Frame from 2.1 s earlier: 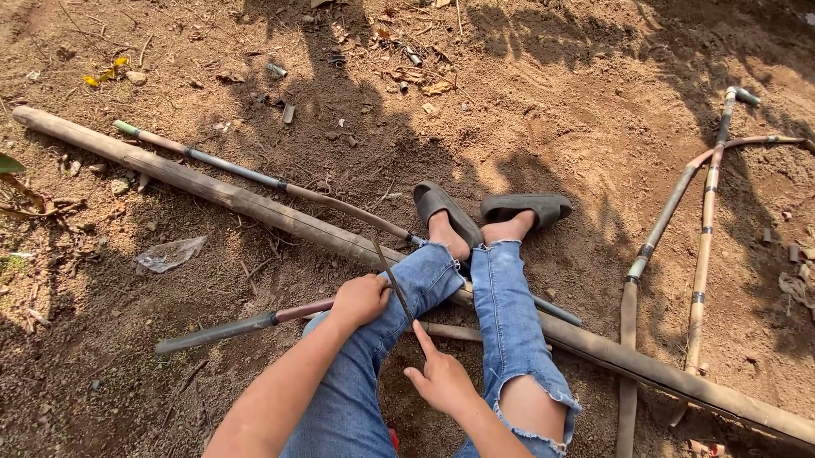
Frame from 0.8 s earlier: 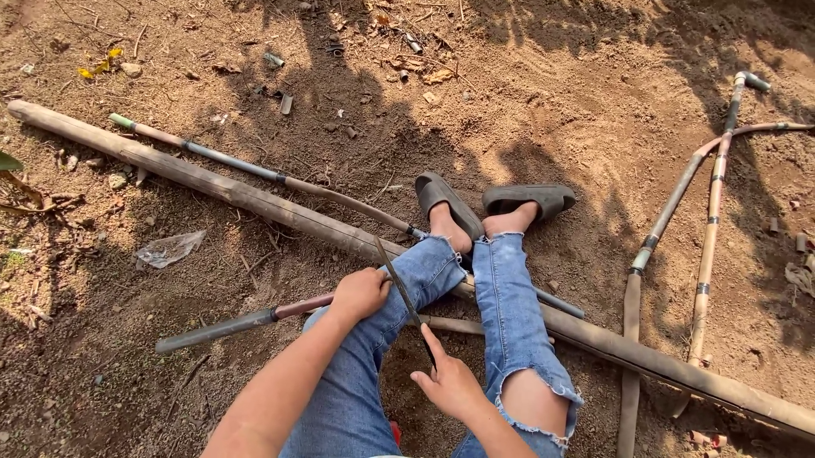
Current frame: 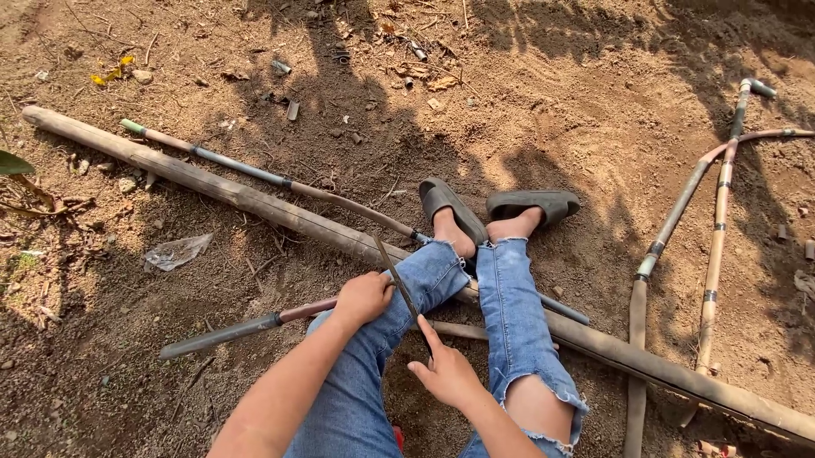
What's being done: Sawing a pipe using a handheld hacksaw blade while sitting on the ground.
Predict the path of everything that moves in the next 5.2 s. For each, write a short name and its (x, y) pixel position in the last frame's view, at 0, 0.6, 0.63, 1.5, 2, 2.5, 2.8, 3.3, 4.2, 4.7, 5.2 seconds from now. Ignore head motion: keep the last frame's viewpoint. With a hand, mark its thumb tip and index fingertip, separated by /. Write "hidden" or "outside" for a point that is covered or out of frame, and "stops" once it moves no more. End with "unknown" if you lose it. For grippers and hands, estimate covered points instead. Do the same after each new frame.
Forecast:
hacksaw blade: (401, 289) (406, 293) (408, 294) (404, 290) (405, 292) (406, 296) (410, 304) (404, 292) stops
right hand: (416, 367)/(423, 315) (424, 370)/(430, 320) (425, 373)/(431, 322) (423, 366)/(429, 315) (422, 370)/(431, 319) (420, 378)/(431, 326) (424, 387)/(436, 334) (418, 375)/(430, 322) stops

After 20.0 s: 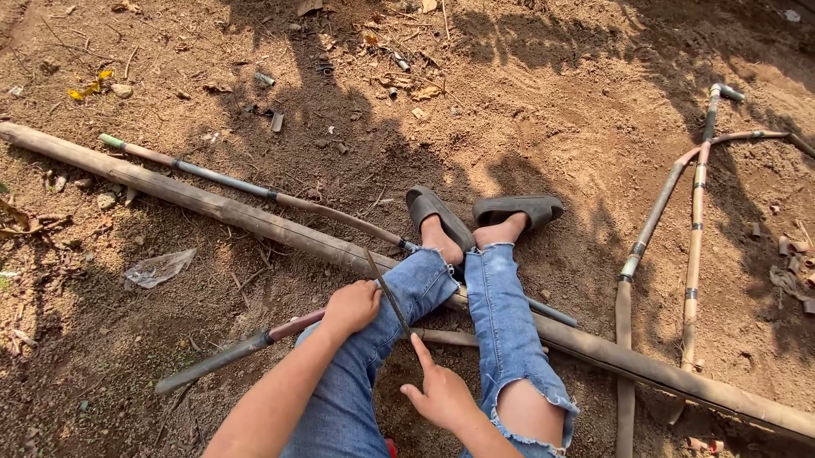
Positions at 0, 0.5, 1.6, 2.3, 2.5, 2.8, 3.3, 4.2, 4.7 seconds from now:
right hand: (409, 389)/(420, 333) (409, 392)/(422, 337) (408, 395)/(420, 339) (412, 385)/(417, 327) (401, 376)/(412, 321) (406, 381)/(416, 326) (406, 387)/(417, 331) (400, 378)/(412, 324) (402, 373)/(412, 319)

